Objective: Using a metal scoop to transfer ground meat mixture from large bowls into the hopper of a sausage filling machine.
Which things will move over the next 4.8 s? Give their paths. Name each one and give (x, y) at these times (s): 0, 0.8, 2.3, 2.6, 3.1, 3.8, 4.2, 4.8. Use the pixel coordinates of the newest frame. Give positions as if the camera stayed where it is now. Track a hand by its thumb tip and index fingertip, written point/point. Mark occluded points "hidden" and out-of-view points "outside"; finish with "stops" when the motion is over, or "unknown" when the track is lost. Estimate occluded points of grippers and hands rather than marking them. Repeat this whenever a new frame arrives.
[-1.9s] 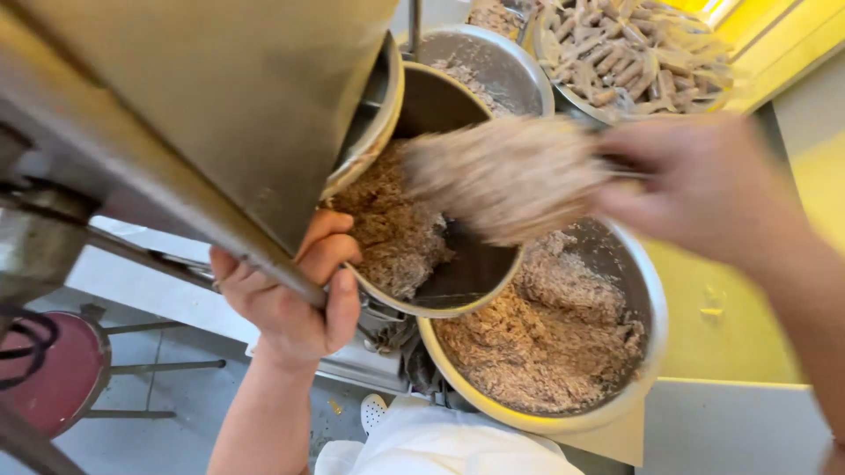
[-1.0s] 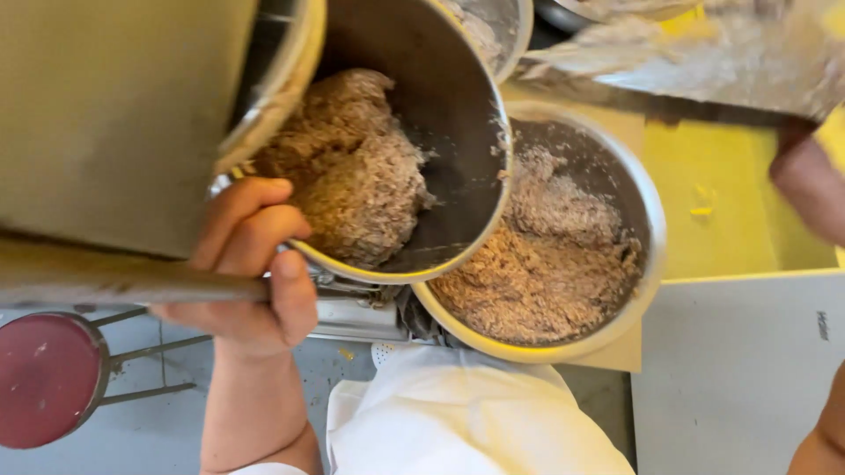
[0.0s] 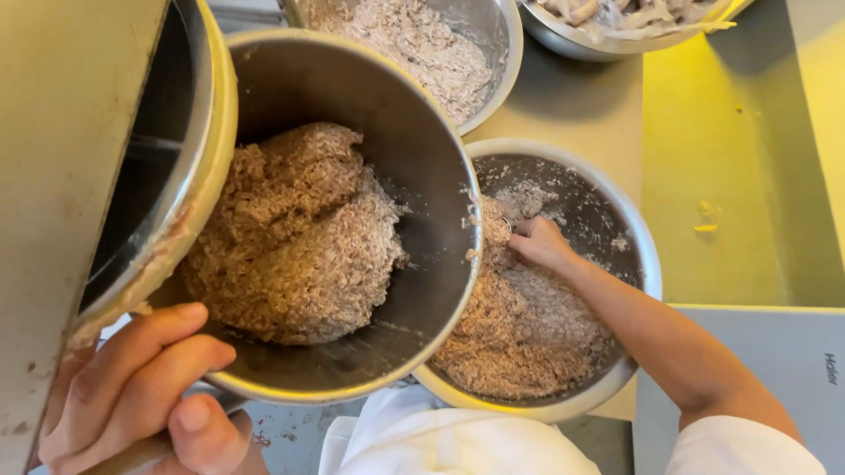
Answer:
metal scoop: (504, 235) (642, 205) (499, 289) (482, 308) (486, 271) (504, 141) (301, 135) (580, 243)
steel cylindrical sausage hopper: (323, 218) (299, 232) (300, 247) (300, 246) (306, 238) (268, 269) (267, 293) (315, 241)
left hand: (175, 386)/(226, 343) (167, 410)/(221, 342) (169, 408)/(222, 342) (173, 406)/(225, 343) (162, 420)/(218, 350) (142, 434)/(212, 361) (130, 434)/(203, 367) (170, 401)/(223, 339)
right hand: (511, 244)/(514, 255) (682, 225)/(715, 252) (516, 299)/(529, 308) (483, 317)/(488, 332) (494, 277)/(477, 276) (595, 175)/(590, 179) (355, 114)/(331, 92) (620, 264)/(639, 272)

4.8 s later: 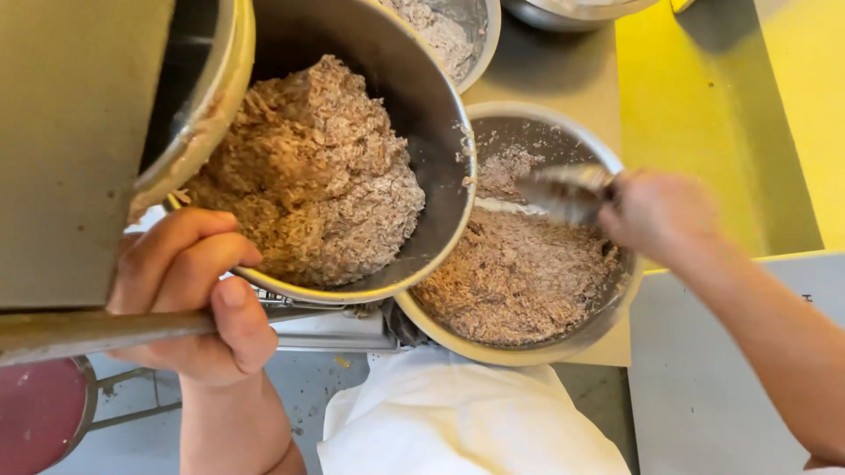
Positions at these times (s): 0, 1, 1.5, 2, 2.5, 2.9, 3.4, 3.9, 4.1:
metal scoop: (570, 193) (492, 262) (525, 226) (433, 128) (302, 119) (620, 68) (571, 146) (543, 189) (527, 226)
steel cylindrical sausage hopper: (337, 152) (330, 158) (322, 146) (319, 190) (320, 195) (323, 153) stops
left hand: (224, 279)/(256, 251) (230, 287)/(257, 259) (217, 290)/(253, 258) (194, 304)/(251, 268) (193, 311)/(245, 281) (224, 287)/(262, 262) (213, 294)/(252, 261) (220, 294)/(258, 261) (222, 300)/(253, 266)
right hand: (609, 207)/(627, 213) (499, 264)/(492, 270) (562, 234)/(555, 248) (518, 136)/(506, 127) (362, 33)/(361, 24) (666, 101)/(671, 67) (499, 189)/(495, 179) (580, 203)/(566, 175) (551, 232)/(549, 216)

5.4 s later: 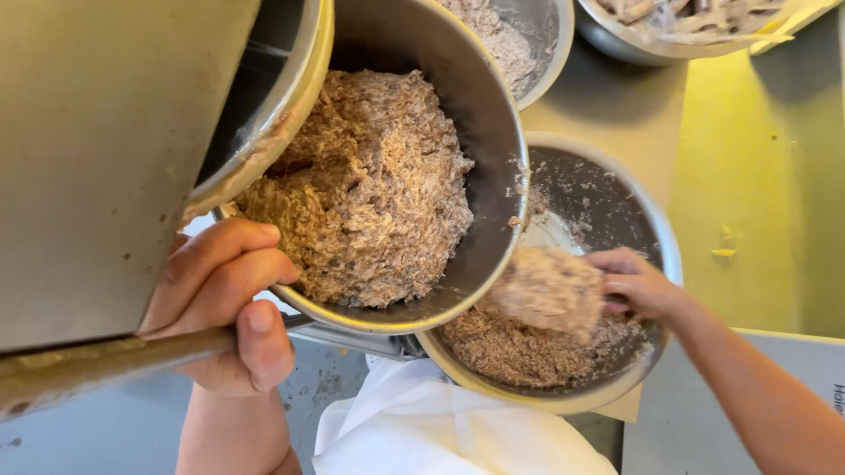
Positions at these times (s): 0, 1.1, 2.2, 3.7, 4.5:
metal scoop: (554, 288) (535, 35) (694, 231) hidden (518, 283)
steel cylindrical sausage hopper: (383, 165) (382, 181) (367, 200) (372, 171) (394, 161)
right hand: (591, 285)/(564, 281) (663, 34)/outside (728, 296)/(737, 239) (502, 290)/(501, 290) (532, 290)/(513, 271)

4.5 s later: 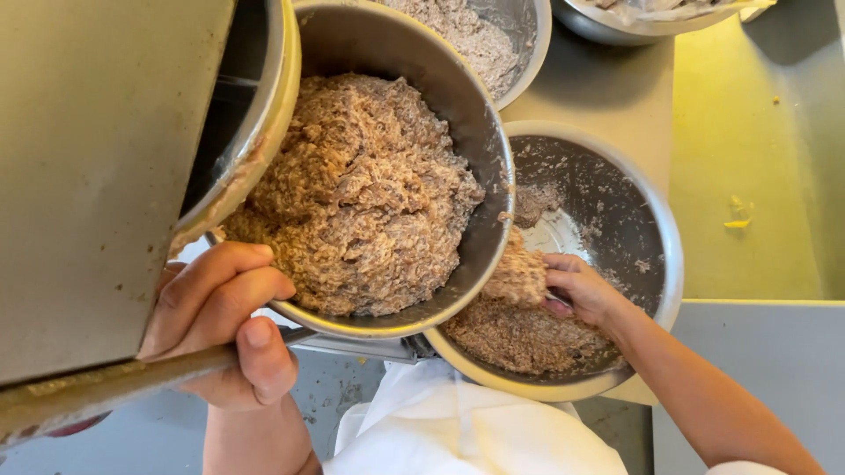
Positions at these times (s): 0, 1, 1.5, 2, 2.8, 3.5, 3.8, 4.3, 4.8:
metal scoop: (522, 277) (372, 144) (453, 179) (671, 156) (541, 236) (568, 309) (574, 265) (602, 289) (531, 242)
steel cylindrical sausage hopper: (370, 172) (346, 229) (356, 212) (367, 200) (367, 199) (363, 199) (351, 202) (373, 198) (370, 177)
left hand: (253, 320)/(292, 281) (230, 335)/(277, 307) (240, 329)/(288, 298) (254, 321)/(296, 281) (263, 312)/(299, 278) (251, 314)/(285, 282) (240, 312)/(278, 279) (256, 317)/(291, 281) (264, 316)/(299, 284)
right hand: (536, 282)/(515, 265) (450, 111)/(341, 109) (577, 136)/(483, 133) (711, 208)/(695, 152) (579, 261)/(552, 234) (610, 307)/(573, 293) (629, 265)/(613, 249) (614, 291)/(634, 291) (517, 250)/(524, 248)

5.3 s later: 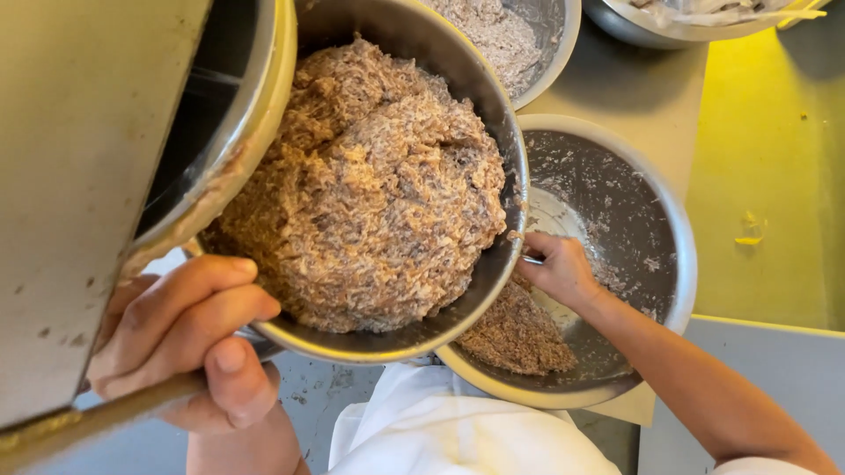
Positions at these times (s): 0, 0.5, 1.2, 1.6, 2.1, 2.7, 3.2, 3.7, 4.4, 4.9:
metal scoop: (526, 256) (647, 251) (360, 96) (639, 161) (333, 122) (485, 87) (488, 181) (514, 246) (548, 328) (712, 191)
steel cylindrical sausage hopper: (370, 185) (346, 207) (324, 268) (335, 247) (336, 252) (343, 250) (320, 257) (342, 244) (326, 252) (350, 236)
left hand: (227, 340)/(273, 297) (204, 353)/(269, 306) (170, 387)/(244, 339) (183, 372)/(253, 326) (182, 384)/(257, 329) (170, 379)/(253, 324) (160, 383)/(248, 332) (178, 371)/(258, 320) (166, 382)/(256, 324) (216, 365)/(279, 316)
right hand: (510, 260)/(508, 247) (713, 290)/(714, 244) (407, 87)/(341, 64) (790, 190)/(831, 148) (384, 108)/(344, 101) (541, 100)/(559, 54) (601, 198)/(576, 150) unknown

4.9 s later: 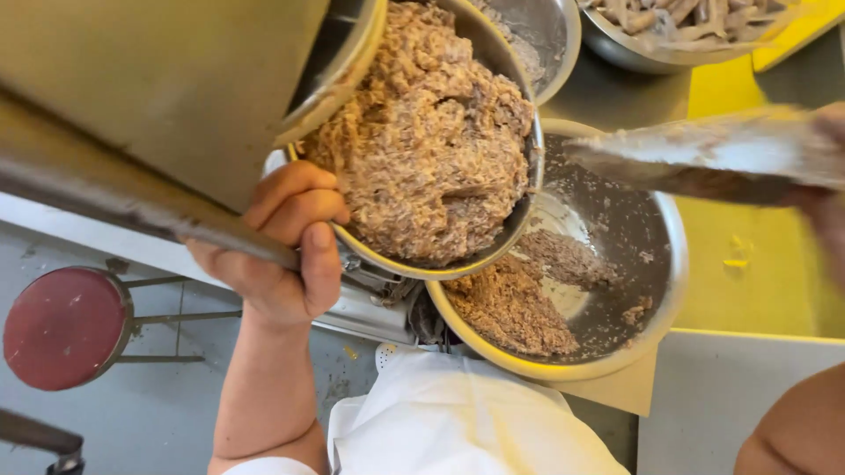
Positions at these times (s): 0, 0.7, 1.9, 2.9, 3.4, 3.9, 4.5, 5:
metal scoop: (700, 156) (588, 258) (648, 245) (516, 146) (705, 99) (526, 290) (428, 332) (496, 306)
steel cylindrical sausage hopper: (416, 139) (405, 144) (412, 129) (421, 135) (422, 122) (416, 130) (417, 132) (379, 85)
left hand: (317, 218)/(345, 218) (314, 212)/(339, 207) (300, 212)/(337, 212) (290, 209)/(315, 214) (300, 210)/(335, 207) (307, 201)/(338, 201) (285, 257)/(293, 225) (280, 259)/(279, 215)
right hand: (747, 203)/(778, 141) (618, 271)/(617, 268) (700, 277)/(680, 238) (589, 170)/(607, 140) (747, 214)/(801, 136) (529, 288)/(525, 261) (555, 97)/(532, 54) outside

